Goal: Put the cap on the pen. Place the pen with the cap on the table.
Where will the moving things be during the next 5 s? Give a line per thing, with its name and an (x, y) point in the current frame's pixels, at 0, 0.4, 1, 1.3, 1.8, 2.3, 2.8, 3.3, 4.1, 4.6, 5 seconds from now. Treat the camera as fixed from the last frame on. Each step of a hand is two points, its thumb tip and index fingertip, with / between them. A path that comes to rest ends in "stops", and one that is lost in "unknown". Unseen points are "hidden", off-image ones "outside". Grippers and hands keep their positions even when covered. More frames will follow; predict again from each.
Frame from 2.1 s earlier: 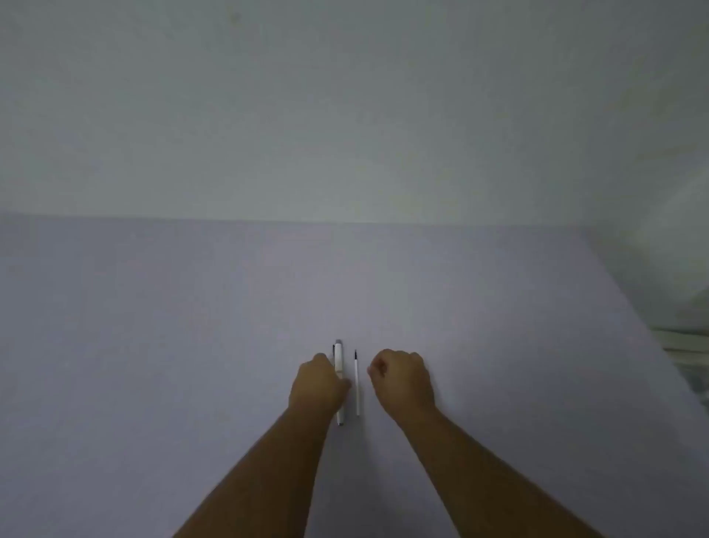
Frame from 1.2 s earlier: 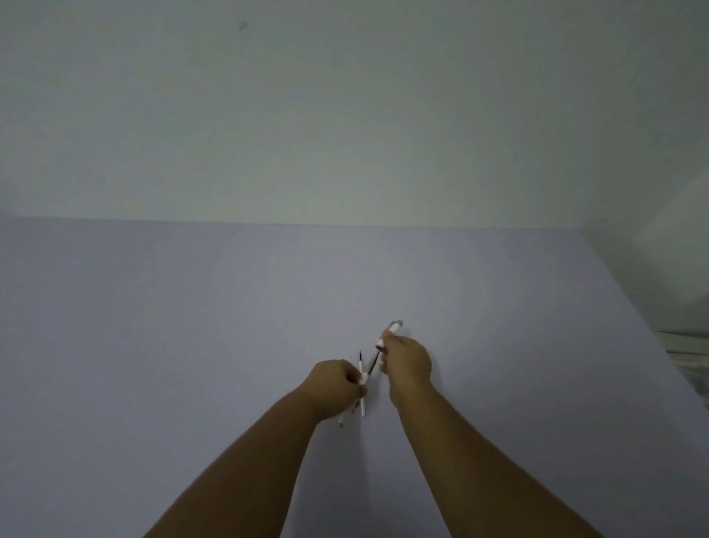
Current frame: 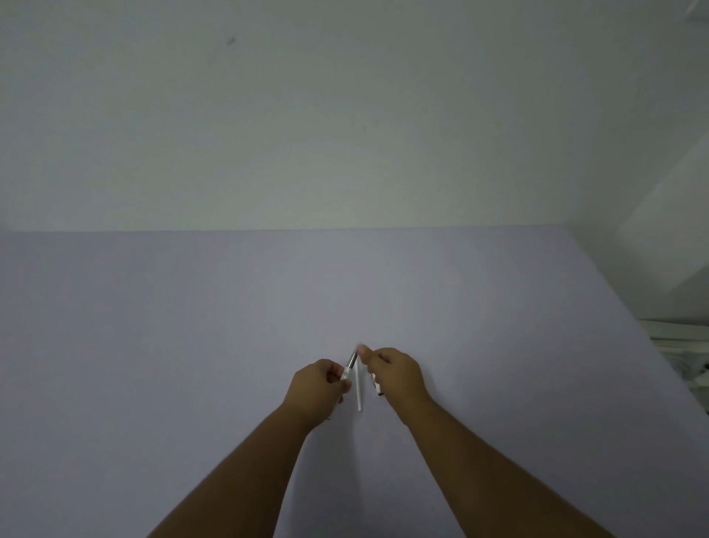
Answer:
silver pen tip section: (352, 358) (366, 360) (369, 367) (372, 363) (371, 359) (374, 358) (374, 357) (373, 358) (382, 343) (397, 343) (391, 374)
left hand: (346, 380)/(346, 379) (347, 383)/(357, 385) (351, 382)/(360, 389) (354, 381)/(364, 384) (353, 376)/(361, 381) (353, 380)/(362, 384) (353, 378)/(363, 384) (353, 380)/(362, 387) (354, 385)/(365, 370) (345, 388)/(357, 370) (345, 390)/(355, 374)
right hand: (360, 346)/(366, 369) (360, 354)/(357, 362) (365, 357)/(361, 358) (367, 351)/(362, 351) (360, 345)/(363, 353) (368, 350)/(362, 339) (364, 345)/(367, 336) (373, 355)/(366, 330) (376, 341)/(371, 327) (395, 344)/(393, 337) (397, 374)/(394, 372)

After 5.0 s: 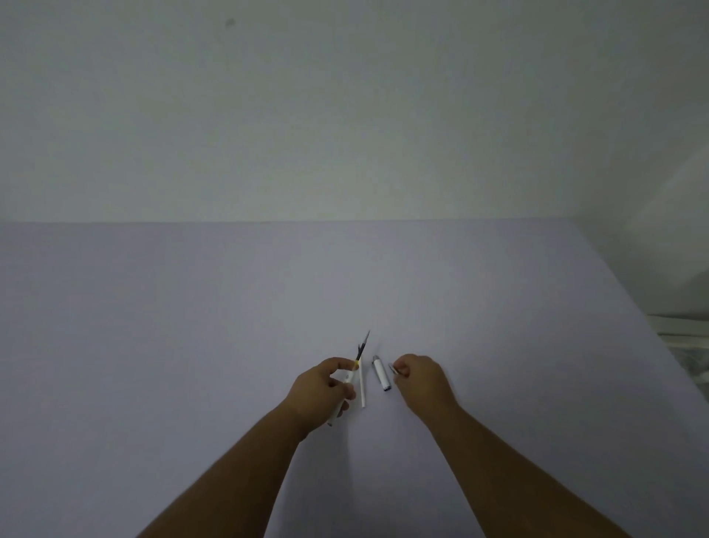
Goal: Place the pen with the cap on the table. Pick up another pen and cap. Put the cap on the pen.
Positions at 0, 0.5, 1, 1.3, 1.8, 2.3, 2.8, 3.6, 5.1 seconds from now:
white pen barrel: (343, 394) (349, 391) (350, 392) (347, 393) (344, 388) (323, 390) (324, 383) (359, 381) (357, 380)
silver pen tip section: (395, 371) (399, 373) (399, 373) (399, 373) (399, 373) (399, 373) (399, 373) (399, 373) (386, 330)
white ink refill: (361, 377) (361, 377) (361, 377) (361, 377) (361, 377) (358, 359) (360, 338) (375, 359) (371, 353)
clear ink refill with black tip: (361, 352) (368, 348) (417, 352) (415, 375) (410, 377) (409, 371) stops
left hand: (349, 387)/(359, 371) (353, 383)/(366, 366) (355, 382)/(360, 364) (355, 383)/(355, 361) (352, 383)/(350, 371) (331, 386)/(327, 382) (332, 387)/(328, 382) (364, 385)/(362, 381) (365, 376)/(371, 361)
right hand: (402, 370)/(398, 367) (395, 356)/(391, 350) (416, 344)/(412, 352) (411, 368)/(414, 374) (412, 364)/(413, 368) (364, 369)/(365, 364) (360, 335)/(360, 342) (382, 342)/(381, 348) (394, 318)/(390, 320)

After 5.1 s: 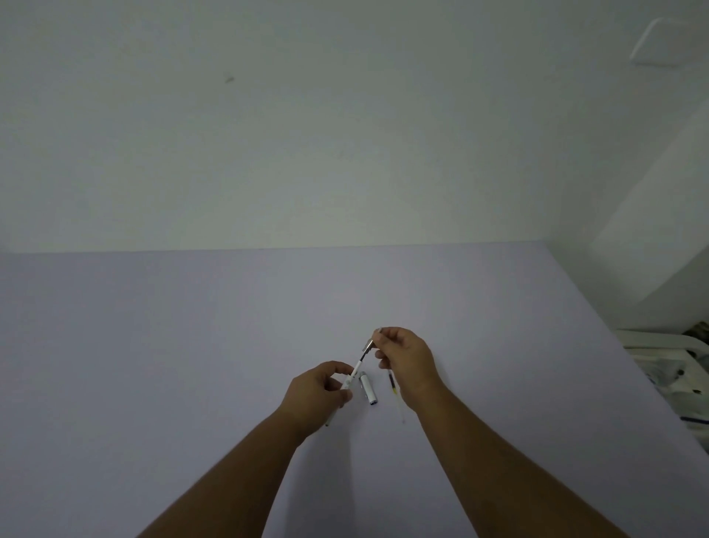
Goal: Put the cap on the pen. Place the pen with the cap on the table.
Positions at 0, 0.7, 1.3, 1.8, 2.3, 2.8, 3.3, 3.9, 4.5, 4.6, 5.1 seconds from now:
white pen barrel: (343, 392) (343, 398) (346, 388) (349, 387) (350, 383) (349, 383) (352, 382) (347, 375) (342, 377) (334, 386) (324, 403)
white pen cap: (368, 388) (368, 388) (368, 388) (368, 388) (368, 388) (368, 388) (368, 388) (368, 388) (368, 388) (368, 388) (364, 373)
silver pen tip section: (370, 344) (360, 360) (360, 363) (364, 365) (367, 362) (365, 361) (367, 365) (360, 356) (353, 359) (349, 353) (336, 365)
left hand: (352, 388)/(356, 373) (353, 391)/(349, 386) (351, 390)/(348, 386) (352, 392)/(348, 388) (354, 389)/(350, 384) (354, 388)/(350, 384) (356, 386)/(354, 381) (352, 378)/(348, 375) (345, 382)/(343, 378) (342, 382)/(339, 374) (333, 394)/(331, 388)
right hand: (377, 333)/(373, 335) (361, 356)/(356, 354) (356, 350)/(355, 358) (350, 354)/(362, 372) (353, 356)/(365, 372) (356, 358)/(355, 360) (356, 353)/(369, 369) (353, 348)/(352, 354) (357, 344)/(357, 352) (367, 343)/(366, 355) (361, 370)/(365, 368)

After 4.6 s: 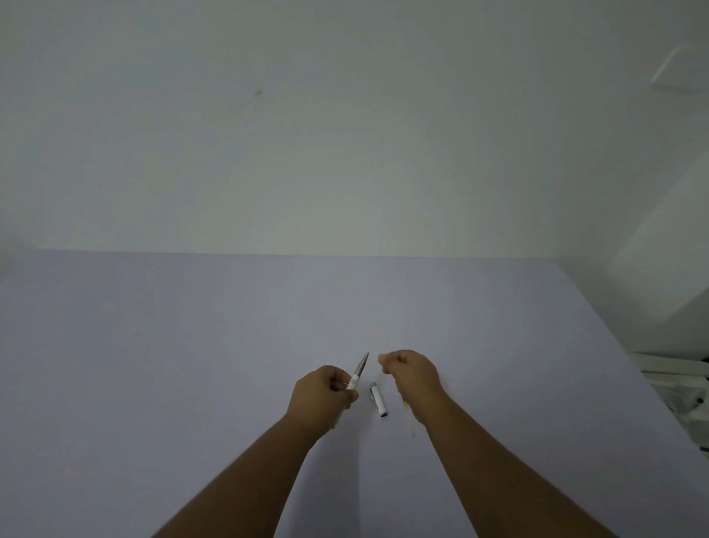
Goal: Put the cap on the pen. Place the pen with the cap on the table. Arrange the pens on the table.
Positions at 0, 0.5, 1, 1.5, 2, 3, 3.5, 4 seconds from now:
white pen barrel: (347, 396) (336, 413) (344, 415) (351, 424) (350, 424) (351, 419) (356, 422) (357, 423)
white pen cap: (378, 399) (375, 383) (376, 350) (383, 358) (370, 375) (358, 376) stops
silver pen tip section: (362, 364) (348, 374) (361, 379) (368, 387) hidden hidden hidden hidden
clear ink refill with black tip: (405, 405) (405, 405) (405, 405) (405, 405) (405, 404) (405, 402) (383, 407) (379, 409)
left hand: (355, 392)/(352, 384) (345, 404)/(344, 397) (353, 409)/(353, 402) (359, 417)/(359, 410) (359, 413)/(361, 406) (357, 403)/(352, 399) (363, 407)/(356, 402) (362, 407)/(353, 404)
right hand: (381, 354)/(379, 366) (373, 381)/(377, 380) (374, 340)/(368, 348) (382, 348)/(376, 355) (365, 368)/(364, 366) (415, 393)/(411, 392) (387, 398)/(385, 397) (379, 401)/(379, 401)

